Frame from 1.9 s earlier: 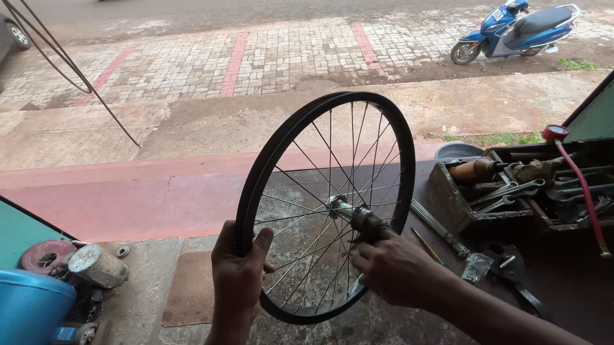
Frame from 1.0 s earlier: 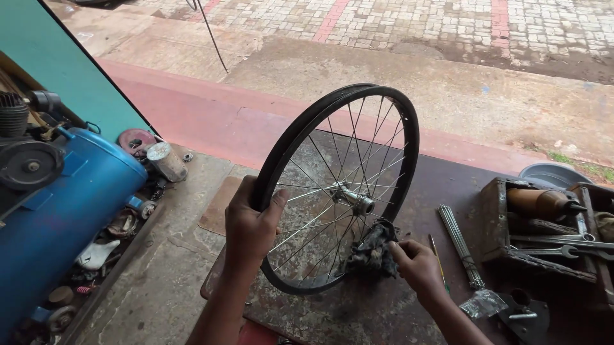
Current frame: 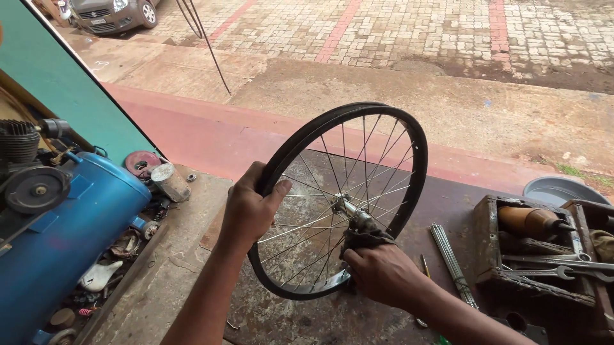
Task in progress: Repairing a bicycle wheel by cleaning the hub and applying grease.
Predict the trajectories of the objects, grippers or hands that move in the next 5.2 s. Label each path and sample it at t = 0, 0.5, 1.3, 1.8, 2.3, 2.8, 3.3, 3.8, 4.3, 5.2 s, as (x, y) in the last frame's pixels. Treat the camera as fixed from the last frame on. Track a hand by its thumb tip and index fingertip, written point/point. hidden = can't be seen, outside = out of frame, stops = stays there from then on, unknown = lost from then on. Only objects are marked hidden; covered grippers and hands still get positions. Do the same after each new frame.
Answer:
black spoked bicycle wheel: (339, 201) (346, 200) (370, 128) (406, 98) (392, 103) (436, 46) (424, 76) (343, 144) (311, 194) (310, 213)
dirty dark rag: (365, 240) (361, 254) (374, 203) (384, 200) (400, 199) (400, 169) (396, 197) (359, 250) (342, 256) (370, 270)
left hand: (288, 182)/(278, 186) (293, 180)/(280, 182) (231, 112)/(261, 107) (299, 71)/(284, 76) (321, 31)/(292, 36) (289, 118)/(282, 108) (285, 66)/(272, 66) (280, 106)/(266, 94) (264, 180)/(250, 172) (168, 194)/(200, 197)
right hand: (351, 270)/(352, 265) (354, 265)/(357, 263) (421, 178)/(411, 178) (462, 168)/(451, 166) (455, 156)/(441, 155) (498, 135)/(481, 134) (467, 159)/(453, 159) (398, 202)/(389, 199) (343, 235)/(348, 236) (445, 204)/(410, 211)

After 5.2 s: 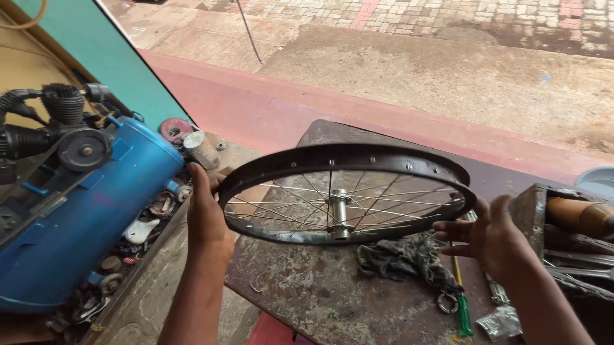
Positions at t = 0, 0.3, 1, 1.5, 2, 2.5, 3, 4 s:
black spoked bicycle wheel: (343, 197) (335, 192) (344, 168) (309, 165) (327, 170) (324, 160) (325, 153) (319, 153)
green-handled screwdriver: (460, 295) (460, 295) (460, 295) (460, 295) (492, 299) (410, 181) (352, 144) (330, 112)
left hand: (198, 172)/(230, 176) (186, 189)/(201, 172) (208, 198)/(212, 209) (228, 205)/(222, 210) (234, 185)/(224, 174) (272, 88)/(254, 101) (277, 81)/(262, 95) (275, 81)/(260, 98)
right hand: (499, 194)/(454, 199) (447, 229)/(453, 214) (468, 214)/(489, 199) (429, 236)/(443, 244) (476, 248)/(483, 242) (367, 210)/(365, 202) (333, 170)/(330, 175) (334, 158)/(326, 163)

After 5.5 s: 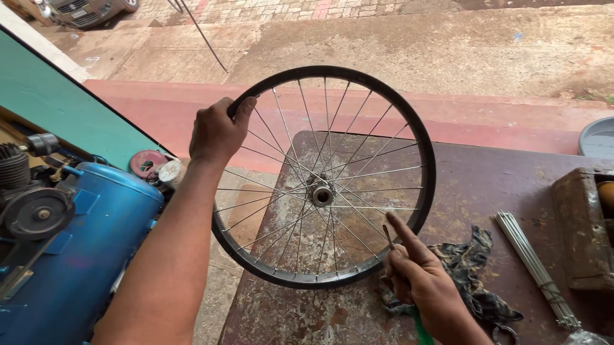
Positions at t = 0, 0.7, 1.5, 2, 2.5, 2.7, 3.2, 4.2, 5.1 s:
black spoked bicycle wheel: (322, 179) (324, 178) (304, 190) (325, 160) (320, 174) (320, 173) (317, 170) (311, 178) (300, 187)
green-handled screwdriver: (407, 287) (404, 189) (352, 276) (369, 203) (450, 209) (428, 192) (405, 216) (359, 219) (402, 273)
left hand: (254, 98)/(239, 118) (259, 93)/(244, 113) (212, 126)/(203, 150) (221, 157)/(216, 167) (266, 92)/(240, 104) (265, 92)/(237, 105) (261, 90)/(234, 107) (244, 106)/(218, 125) (230, 122)/(206, 145)
right hand: (393, 251)/(392, 219) (357, 196)/(348, 197) (338, 226)/(338, 223) (369, 160)/(361, 165) (380, 197)/(381, 194) (365, 193)/(358, 193) (358, 199)/(346, 201) (338, 215)/(332, 214) (389, 224)/(379, 192)

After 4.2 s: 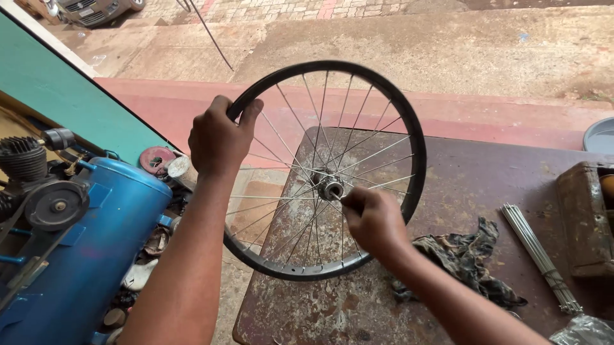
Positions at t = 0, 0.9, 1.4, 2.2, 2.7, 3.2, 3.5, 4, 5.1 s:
black spoked bicycle wheel: (323, 173) (314, 182) (317, 182) (335, 174) (336, 178) (341, 174) (329, 177) (332, 177) (355, 183)
dirty dark rag: (455, 266) (455, 266) (455, 266) (455, 266) (455, 266) (455, 266) (455, 266) (455, 266) (440, 277)
green-handled screwdriver: (369, 213) (411, 263) (421, 267) (452, 249) (443, 238) (431, 222) (426, 193) (430, 185) outside
left hand: (262, 104)/(237, 122) (249, 119)/(225, 141) (255, 116)/(229, 139) (226, 189)/(224, 192) (290, 106)/(254, 107) (306, 102)/(271, 101) (320, 95)/(281, 91) (347, 93)/(308, 85) (365, 97)/(319, 81)
right hand: (348, 210)/(342, 208) (398, 218)/(389, 187) (415, 213)/(402, 211) (443, 187)/(447, 188) (419, 284)/(403, 305) (423, 222)/(398, 210) (404, 207)/(404, 197) (407, 206)/(407, 208) (480, 256)/(480, 254)

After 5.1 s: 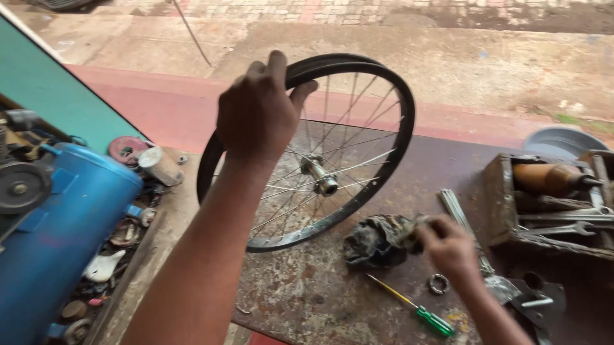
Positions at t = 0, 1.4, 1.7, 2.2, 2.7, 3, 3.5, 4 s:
black spoked bicycle wheel: (307, 155) (307, 155) (306, 155) (310, 155) (320, 154) (312, 156) (354, 75) (342, 109)
dirty dark rag: (381, 241) (341, 222) (341, 222) (339, 229) (342, 231) (341, 232) (397, 202) (426, 194)
green-handled screwdriver: (414, 307) (399, 289) (401, 253) (402, 191) (413, 184) (365, 217) (339, 228) (349, 235)
left hand: (315, 82)/(276, 65) (314, 83)/(276, 69) (317, 85)/(280, 71) (327, 80)/(293, 64) (356, 82)/(325, 68) (335, 84)/(301, 66) (301, 254)/(297, 252) (219, 11)/(215, 24)
right hand: (420, 229)/(421, 229) (386, 275)/(389, 264) (387, 251)/(383, 249) (366, 194)/(354, 190) (358, 205)/(353, 204) (349, 212)/(346, 215) (339, 179)/(332, 191) (341, 187)/(332, 198)

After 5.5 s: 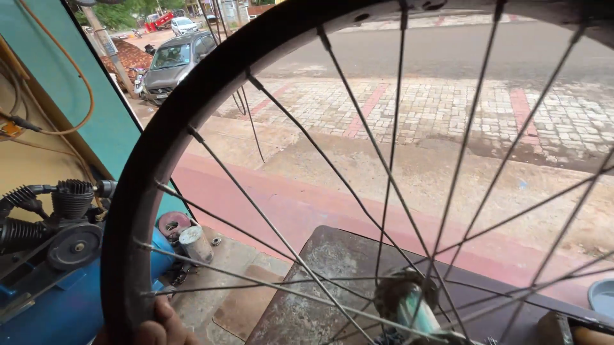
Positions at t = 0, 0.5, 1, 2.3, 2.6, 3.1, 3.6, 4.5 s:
black spoked bicycle wheel: hidden (384, 325) (357, 321) (276, 335) (296, 333) (309, 340) (287, 344) (330, 316)

